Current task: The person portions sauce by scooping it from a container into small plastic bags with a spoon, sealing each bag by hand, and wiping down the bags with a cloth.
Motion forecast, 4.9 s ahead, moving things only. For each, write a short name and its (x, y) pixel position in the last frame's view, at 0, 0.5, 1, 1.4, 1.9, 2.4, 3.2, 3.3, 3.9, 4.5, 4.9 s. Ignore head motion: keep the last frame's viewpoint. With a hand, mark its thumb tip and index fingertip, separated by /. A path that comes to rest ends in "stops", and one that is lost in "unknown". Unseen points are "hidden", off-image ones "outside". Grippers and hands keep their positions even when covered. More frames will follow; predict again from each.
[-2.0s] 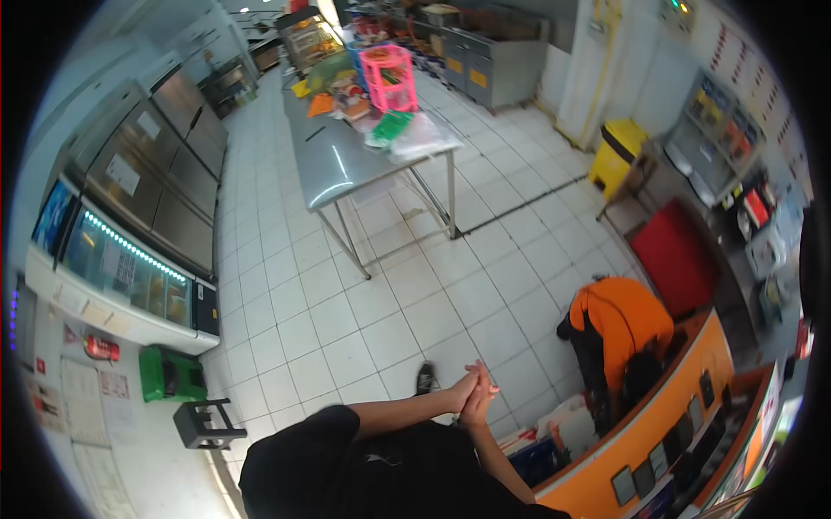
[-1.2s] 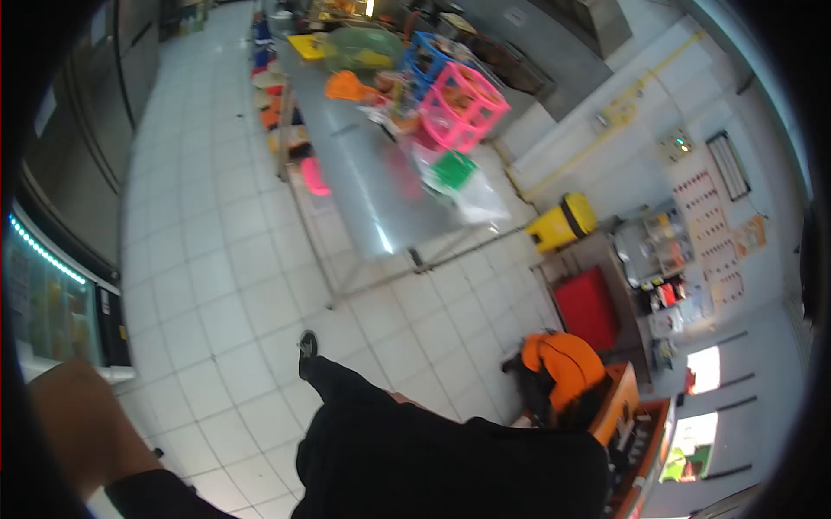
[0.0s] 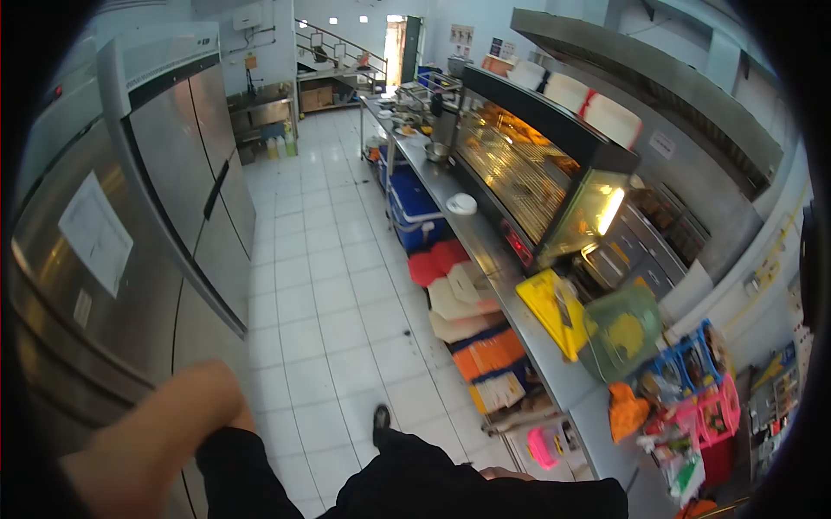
steel bowl with white-handled ladle: hidden (392, 115) (392, 115) (392, 115) (392, 115) (386, 110) (407, 106) (411, 106) (418, 100) hidden hidden
left hand: outside (335, 213)/(337, 222) (347, 158)/(347, 162) (301, 173)/(300, 179) (355, 108)/(355, 112) (384, 97)/(385, 102) (378, 101)/(376, 103) (377, 101)/(375, 104) (378, 104)/(377, 107) (390, 110)/(391, 112) (382, 103)/(389, 100)
right hand: (474, 476)/(481, 481) (340, 208)/(343, 218) (398, 222)/(399, 229) (355, 123)/(355, 125) (384, 103)/(383, 107) (390, 106)/(390, 108) (405, 103)/(406, 104) (407, 104)/(409, 105) (402, 104)/(404, 105) (386, 112)/(394, 112) (386, 109)/(393, 110)

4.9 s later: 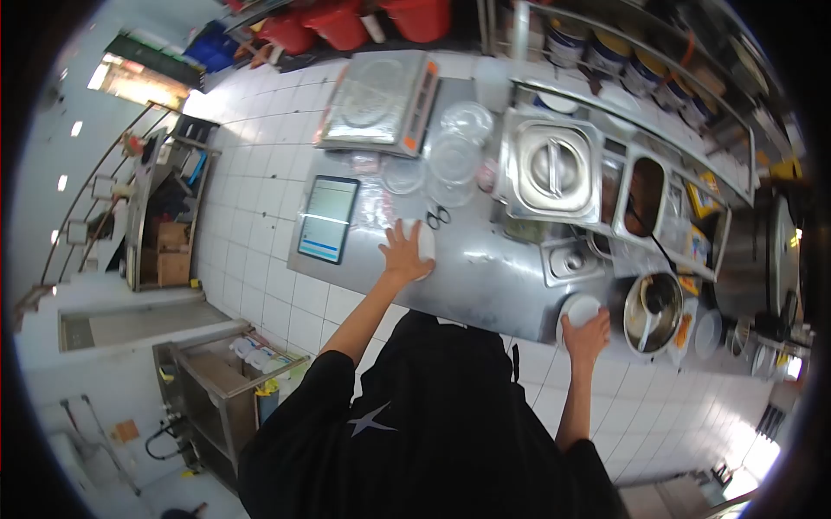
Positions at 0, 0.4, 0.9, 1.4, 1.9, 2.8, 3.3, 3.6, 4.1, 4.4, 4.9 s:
white round kitchen scale: (418, 247) (372, 262) (210, 261) (193, 317) (173, 251) (133, 199) hidden hidden hidden hidden hidden
white round kitchen scale: (580, 318) (435, 282) (232, 241) (208, 203) (156, 189) (133, 185) hidden hidden hidden hidden hidden
left hand: (433, 258)/(421, 219) (373, 276)/(371, 231) (214, 266)/(207, 246) (193, 303)/(198, 307) (170, 248)/(172, 251) (143, 208)/(141, 210) (181, 217)/(186, 212) (197, 232)/(201, 228) (230, 281)/(240, 274) (284, 324)/(291, 321) (411, 342)/(417, 340)
right hand: (565, 319)/(600, 309) (420, 291)/(457, 262) (227, 244)/(237, 223) (203, 205)/(212, 189) (155, 193)/(160, 185) (139, 193)/(138, 193) (154, 236)/(160, 233) (169, 270)/(175, 269) (237, 347)/(245, 347) (272, 359)/(279, 350) (456, 437)/(453, 435)

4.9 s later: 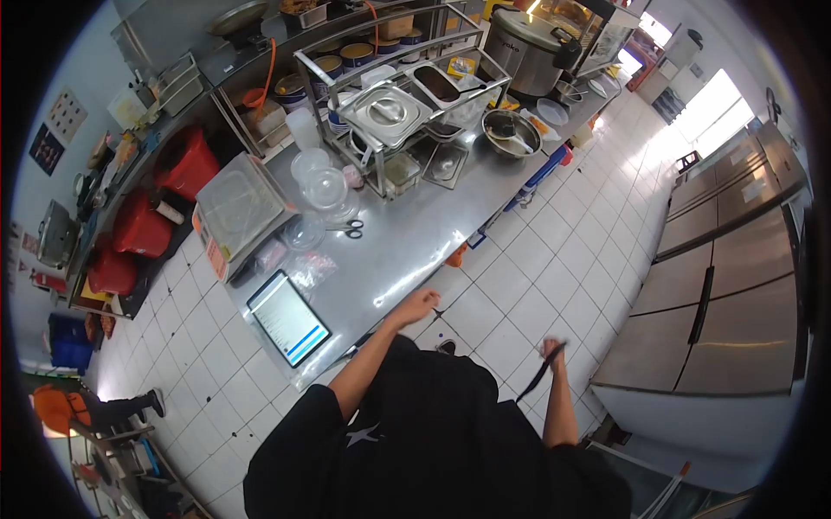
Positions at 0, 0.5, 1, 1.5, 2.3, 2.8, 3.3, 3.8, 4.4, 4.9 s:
rectangular steel sauce pan: (436, 84) (436, 84) (436, 84) (435, 86) (471, 65) (435, 202) (417, 209) stops
long black spoon: (467, 91) (467, 91) (467, 91) (467, 91) (467, 91) (467, 91) (433, 213) (435, 205) stops
small clear plastic bag: hidden hidden hidden hidden hidden hidden (307, 259) (314, 260) (327, 264) (370, 236)
left hand: (437, 298)/(438, 299) (338, 237)/(326, 240) (419, 157)/(421, 165) (423, 68)/(401, 87) (467, 60)/(445, 71) (422, 207)/(412, 214) (331, 257)/(323, 258) (332, 263)/(323, 266) (334, 260)/(330, 262) (363, 241)/(366, 244)
right hand: (544, 336)/(541, 341) (465, 177)/(461, 180) (487, 84)/(487, 88) (447, 71)/(442, 81) (485, 56)/(483, 67) (447, 175)/(451, 195) (448, 214)/(449, 208) (443, 199)/(442, 194) (381, 249)/(370, 229) (377, 236)/(383, 235)

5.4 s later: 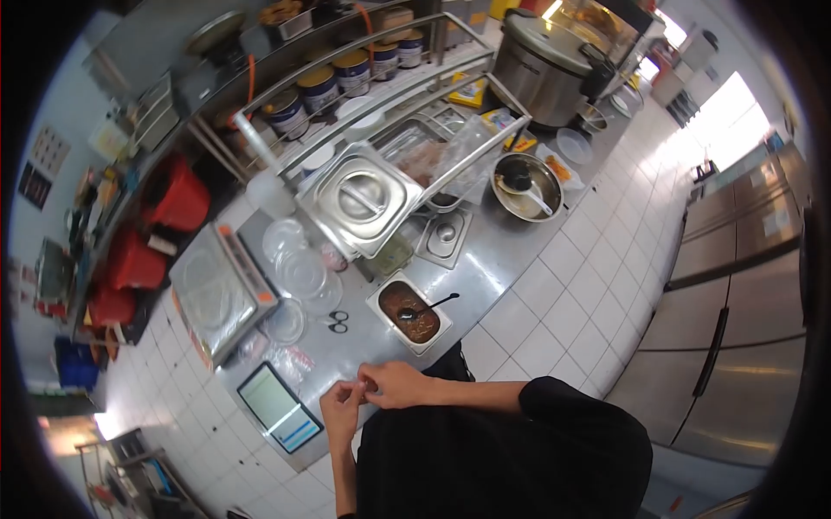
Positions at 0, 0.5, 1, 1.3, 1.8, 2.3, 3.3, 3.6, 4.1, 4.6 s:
long black spoon: (428, 306) (428, 306) (428, 306) (428, 306) (428, 306) (425, 309) (425, 308) (427, 304) (432, 306) (472, 295)
small clear plastic bag: (361, 385) (366, 360) (365, 383) (361, 380) (386, 379) (381, 351) (386, 341) (385, 346) (383, 353) (475, 320)
left hand: (361, 383)/(361, 386) (368, 364)/(370, 375) (361, 388)/(350, 386) (378, 377)/(356, 364) (391, 385)/(386, 373) (387, 346)/(385, 346) (377, 329)/(376, 329) (374, 333)/(371, 333) (376, 345)/(374, 342) (491, 326)/(484, 314)
right hand: (365, 394)/(367, 380) (376, 368)/(381, 367) (375, 374)/(385, 369) (374, 377)/(381, 371) (377, 415)/(389, 398) (440, 307)/(437, 307) (436, 293)/(426, 305) (443, 293)/(432, 302) (433, 297)/(424, 309) (517, 305)/(509, 312)

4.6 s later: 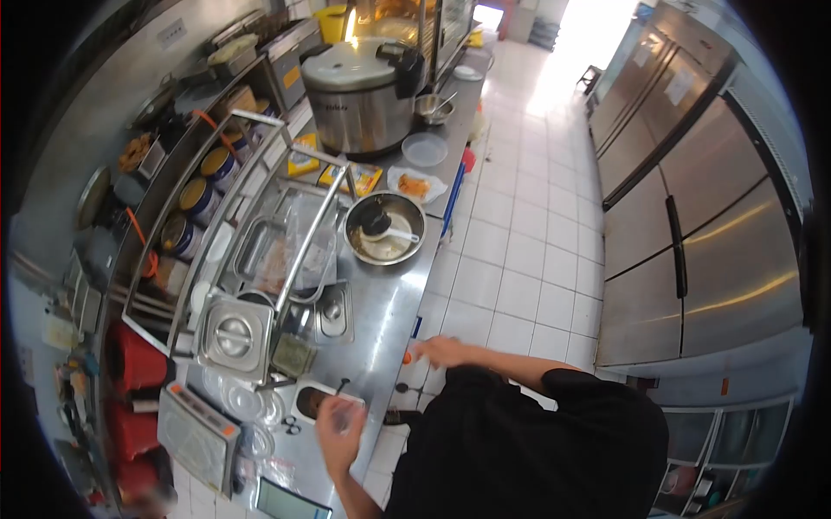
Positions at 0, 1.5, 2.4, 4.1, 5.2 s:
small clear plastic bag: (345, 413) (562, 66) (503, 30) (596, 293) (431, 398)
orange cloth: hidden outside (471, 12) (477, 228) (357, 321)
left hand: (365, 409)/(353, 402) (561, 71)/(560, 70) (504, 29)/(503, 30) (586, 292)/(588, 291) (367, 442)/(354, 439)
right hand: (417, 350)/(418, 356) (561, 61)/(561, 68) (470, 21)/(467, 15) (495, 187)/(488, 185) (373, 453)/(373, 440)

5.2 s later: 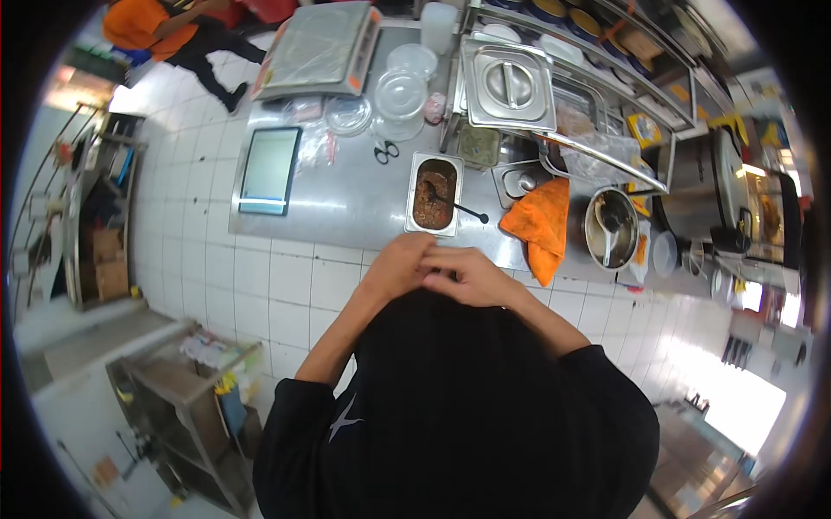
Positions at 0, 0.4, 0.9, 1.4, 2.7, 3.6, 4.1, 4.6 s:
long black spoon: (456, 206) (447, 195) (462, 197) (462, 197) (465, 210) (422, 205) (433, 196) (442, 192)
small clear plastic bag: (462, 306) (396, 199) (411, 192) (376, 181) (417, 178) (419, 176) (419, 162) (425, 164)
left hand: (430, 260)/(430, 244) (401, 183)/(401, 186) (418, 183)/(416, 183) (388, 182)/(385, 179) (432, 188)/(433, 165) (431, 181)/(434, 155) (433, 164)/(431, 135) (433, 163)/(432, 133)
right hand: (438, 278)/(445, 271) (468, 201)/(457, 201) (493, 205)/(475, 207) (503, 214)/(490, 213) (506, 251)/(489, 248) (421, 252)/(429, 248) (436, 246)/(444, 246) (448, 235)/(453, 232)

